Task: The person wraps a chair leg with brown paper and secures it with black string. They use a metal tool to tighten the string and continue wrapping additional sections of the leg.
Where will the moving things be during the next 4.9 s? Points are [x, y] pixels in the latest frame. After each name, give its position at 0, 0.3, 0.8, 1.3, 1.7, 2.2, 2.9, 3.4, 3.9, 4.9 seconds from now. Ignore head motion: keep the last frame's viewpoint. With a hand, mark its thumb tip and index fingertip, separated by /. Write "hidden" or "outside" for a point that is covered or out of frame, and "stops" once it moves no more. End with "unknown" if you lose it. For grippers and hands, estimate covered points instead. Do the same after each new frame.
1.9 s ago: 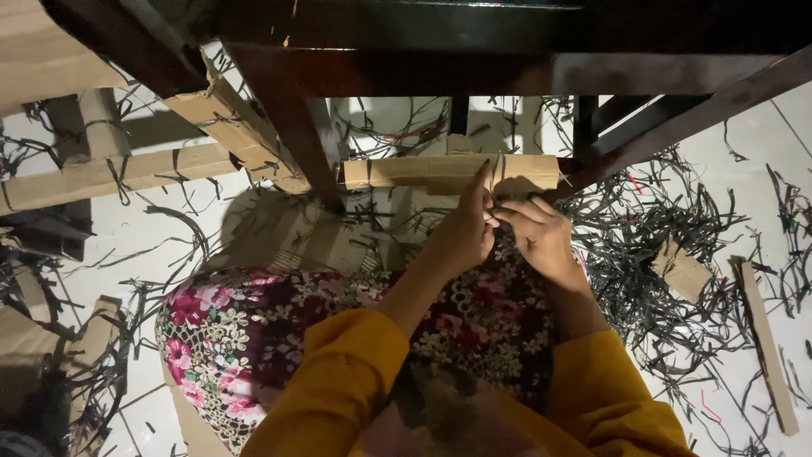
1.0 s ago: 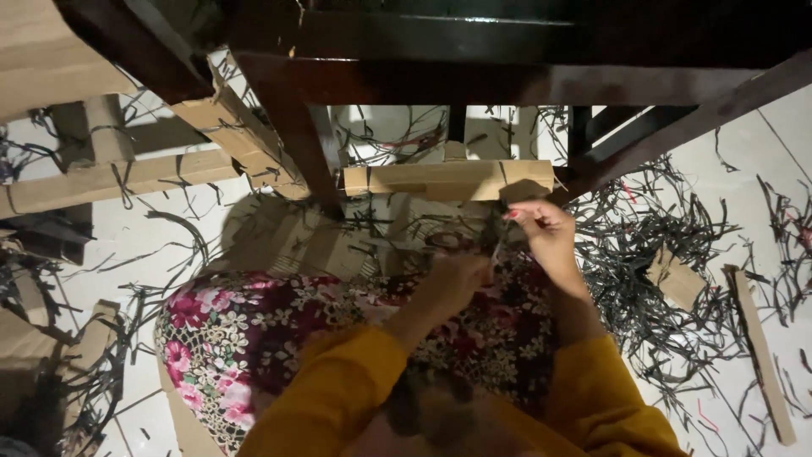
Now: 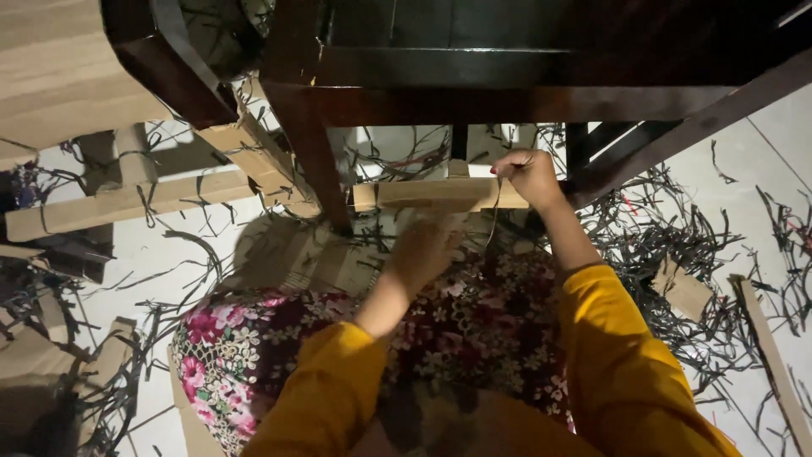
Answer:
black string: [496, 203] [499, 194] [495, 213] [503, 186] [505, 182] [505, 186] [508, 178] [502, 188] [490, 203] [501, 196]
left hand: [462, 238]/[462, 236] [501, 179]/[493, 187] [499, 177]/[494, 183] [503, 179]/[497, 181] [502, 181]/[494, 181] [502, 179]/[495, 178] [502, 180]/[500, 176] [489, 172]/[489, 175] [482, 155]/[478, 171] [423, 346]/[418, 360]
right hand: [493, 167]/[492, 167] [507, 158]/[501, 155] [499, 225]/[491, 222] [514, 170]/[510, 171] [514, 174]/[516, 174] [509, 186]/[505, 182] [516, 178]/[515, 186] [523, 191]/[518, 186] [503, 254]/[494, 243] [453, 265]/[458, 267]

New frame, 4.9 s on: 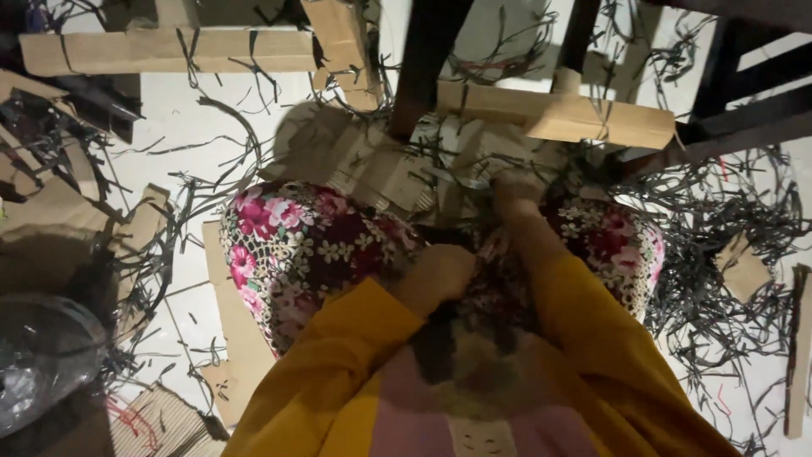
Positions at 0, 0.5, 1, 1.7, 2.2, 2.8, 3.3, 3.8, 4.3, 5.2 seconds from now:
metal scissors with black handles: [467, 180] [463, 196] [548, 246] [595, 227] [613, 225] [525, 250] [485, 190] [485, 190] [484, 189] hidden
brown corrugated cardboard piece: [391, 178] [391, 178] [391, 178] [391, 178] [391, 178] [391, 178] [391, 178] [391, 178] [374, 162] [438, 162]
left hand: [459, 273]/[453, 287] [462, 283]/[451, 289] [566, 170]/[564, 163] [583, 143]/[578, 153] [567, 153]/[568, 161] [440, 170]/[432, 176] [368, 151]/[355, 121] [339, 165]/[332, 159] [343, 184]/[336, 184] [392, 159]/[381, 141]
right hand: [500, 195]/[504, 198] [490, 207]/[473, 208] [579, 293]/[560, 281] [619, 270]/[610, 289] [616, 230]/[621, 273] [539, 265]/[526, 261] [488, 209]/[487, 195] [463, 207]/[468, 210] [391, 192]/[394, 178] [493, 158]/[492, 157]

